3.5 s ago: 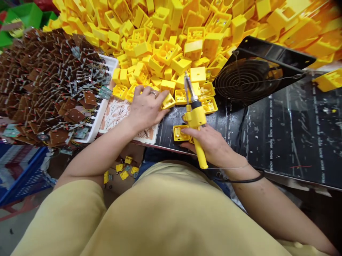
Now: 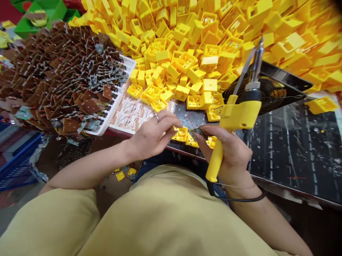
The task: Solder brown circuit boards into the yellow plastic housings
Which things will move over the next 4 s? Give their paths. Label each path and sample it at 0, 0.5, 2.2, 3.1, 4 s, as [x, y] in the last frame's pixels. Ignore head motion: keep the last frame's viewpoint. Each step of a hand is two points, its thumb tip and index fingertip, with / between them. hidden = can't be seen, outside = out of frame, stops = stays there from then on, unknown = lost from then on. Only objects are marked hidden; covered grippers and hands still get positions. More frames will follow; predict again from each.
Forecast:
yellow soldering gun: [238, 117] [230, 124] [219, 150] hidden [227, 146]
left hand: [176, 130]/[179, 124] [194, 126]/[188, 125] [169, 128]/[169, 130] [172, 128]/[168, 130] [171, 127]/[173, 128]
right hand: [196, 136]/[200, 129] [189, 138]/[190, 133] [216, 160]/[225, 149] unknown

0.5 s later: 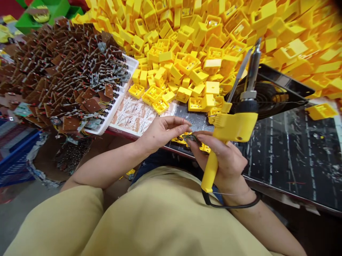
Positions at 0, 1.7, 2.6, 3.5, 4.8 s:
yellow soldering gun: [233, 128] [221, 153] hidden [229, 150] [215, 155]
left hand: [197, 129]/[191, 128] [171, 130]/[171, 131] [173, 129]/[169, 131] [172, 129]/[174, 130] [169, 137]/[170, 140]
right hand: [191, 140]/[193, 136] [217, 164]/[227, 153] unknown

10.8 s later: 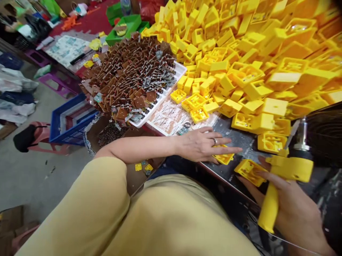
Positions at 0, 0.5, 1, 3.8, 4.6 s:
yellow soldering gun: [286, 171] [314, 180] [329, 153] [296, 220] hidden
left hand: [219, 162]/[237, 153] [162, 95]/[157, 95] [217, 104]/[212, 106] [235, 153]/[229, 154] [234, 153]/[228, 155]
right hand: [243, 177]/[251, 173] [251, 176]/[263, 168] [243, 166]/[271, 152] [290, 241]/[297, 235] unknown

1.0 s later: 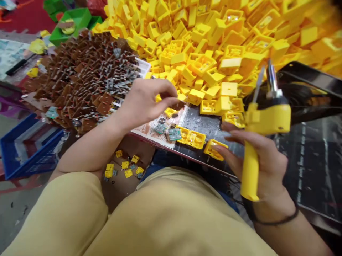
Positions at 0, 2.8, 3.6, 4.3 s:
yellow soldering gun: [265, 121] [257, 179] hidden [281, 180]
brown circuit board: [176, 105] hidden hidden [202, 146]
left hand: [179, 97]/[176, 100] [206, 137]/[202, 139] [205, 137]/[202, 140] [207, 136]/[203, 137]
right hand: [213, 147]/[228, 131] [256, 197]/[259, 191] unknown

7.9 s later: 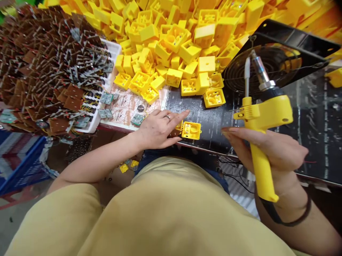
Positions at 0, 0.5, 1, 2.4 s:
yellow soldering gun: [266, 115] [247, 87] [236, 110] [242, 115]
yellow plastic housing: [214, 98] [214, 98] [214, 126] [214, 132]
yellow plastic housing: [189, 87] [189, 87] [193, 109] [196, 125]
yellow plastic housing: hidden hidden [188, 94] [185, 104]
left hand: [180, 135]/[187, 109] [137, 154]/[145, 139] [191, 115]/[191, 107] [194, 112]/[201, 101]
right hand: [227, 131]/[225, 129] [211, 115]/[220, 104] [214, 131]/[214, 123] [205, 139]/[213, 126]

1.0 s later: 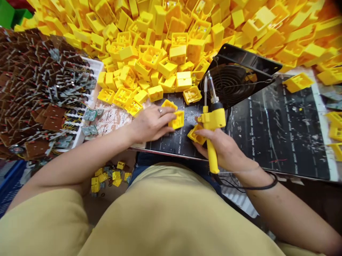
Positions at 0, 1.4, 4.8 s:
yellow soldering gun: [213, 120] [218, 125] [205, 147]
yellow plastic housing: [197, 135] [196, 141] [193, 142]
yellow plastic housing: [177, 119] [178, 138] [178, 138]
yellow plastic housing: [169, 107] [167, 117] [165, 133]
left hand: [174, 126]/[175, 118] [177, 124]/[183, 113] [152, 133]/[153, 136]
right hand: [197, 140]/[195, 133] [190, 148]/[194, 136] [212, 163]/[211, 159]

